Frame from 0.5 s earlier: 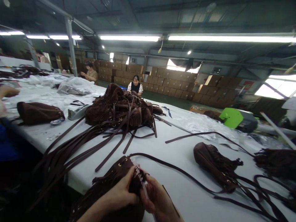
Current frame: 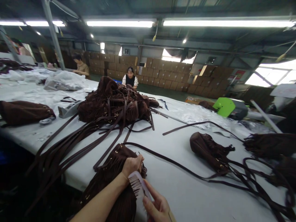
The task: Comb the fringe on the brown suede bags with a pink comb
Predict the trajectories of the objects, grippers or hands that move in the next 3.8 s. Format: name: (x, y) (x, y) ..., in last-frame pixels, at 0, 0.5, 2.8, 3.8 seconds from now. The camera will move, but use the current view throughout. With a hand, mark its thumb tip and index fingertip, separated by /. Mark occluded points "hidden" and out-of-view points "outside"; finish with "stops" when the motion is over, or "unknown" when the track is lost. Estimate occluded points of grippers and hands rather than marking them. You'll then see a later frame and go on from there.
pink comb: (140, 191) (179, 199) (147, 177) (143, 165)
brown suede fringed bag: (113, 184) (118, 177) (114, 176) (116, 169)
left hand: (141, 157)/(140, 159) (140, 146)/(135, 150) (128, 151)/(130, 150) (137, 161)/(137, 163)
right hand: (143, 196)/(140, 181) (175, 193)/(178, 181) (142, 160)/(142, 166) (143, 159)/(141, 164)

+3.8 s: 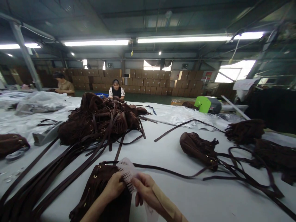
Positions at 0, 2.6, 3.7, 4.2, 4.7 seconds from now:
pink comb: (134, 181) (126, 184) hidden hidden (136, 169)
brown suede fringed bag: (105, 194) (111, 204) hidden hidden (114, 187)
left hand: (129, 178)/(130, 180) (97, 191)/(103, 180) unknown
right hand: (133, 175)/(132, 181) (122, 183)/(130, 169) unknown

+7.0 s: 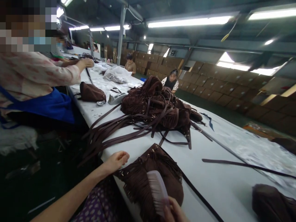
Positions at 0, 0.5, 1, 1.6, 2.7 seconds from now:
brown suede fringed bag: (152, 182) (149, 181) (149, 184) (151, 186) (138, 185)
left hand: (131, 153)/(129, 156) (132, 166)/(128, 170) (128, 188)/(130, 183) (121, 188)/(134, 184) (151, 162)/(156, 168)

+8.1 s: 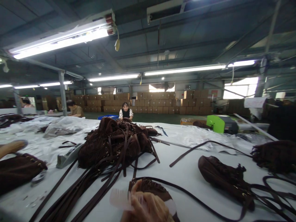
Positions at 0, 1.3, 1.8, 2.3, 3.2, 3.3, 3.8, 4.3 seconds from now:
pink comb: (127, 201) (147, 213) outside (145, 218) (146, 215) (146, 215) outside outside
brown suede fringed bag: hidden outside outside outside (132, 221) (132, 221) (132, 215) (130, 221)
right hand: (141, 205)/(133, 194) (149, 201)/(149, 216) outside (146, 212)/(146, 219) (147, 214)/(147, 218) (147, 214)/(147, 214) outside (148, 221)/(148, 204)

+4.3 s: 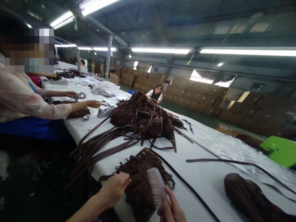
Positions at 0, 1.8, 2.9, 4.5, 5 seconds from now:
pink comb: (157, 190) (154, 193) (160, 194) outside (169, 210)
brown suede fringed bag: (143, 180) (142, 180) hidden (143, 178) (138, 167)
left hand: (130, 177)/(127, 185) (116, 162)/(114, 165) unknown
right hand: (159, 190)/(161, 179) (156, 191)/(159, 186) (162, 193)/(165, 187) (157, 221)/(153, 206) (164, 203)/(163, 202)

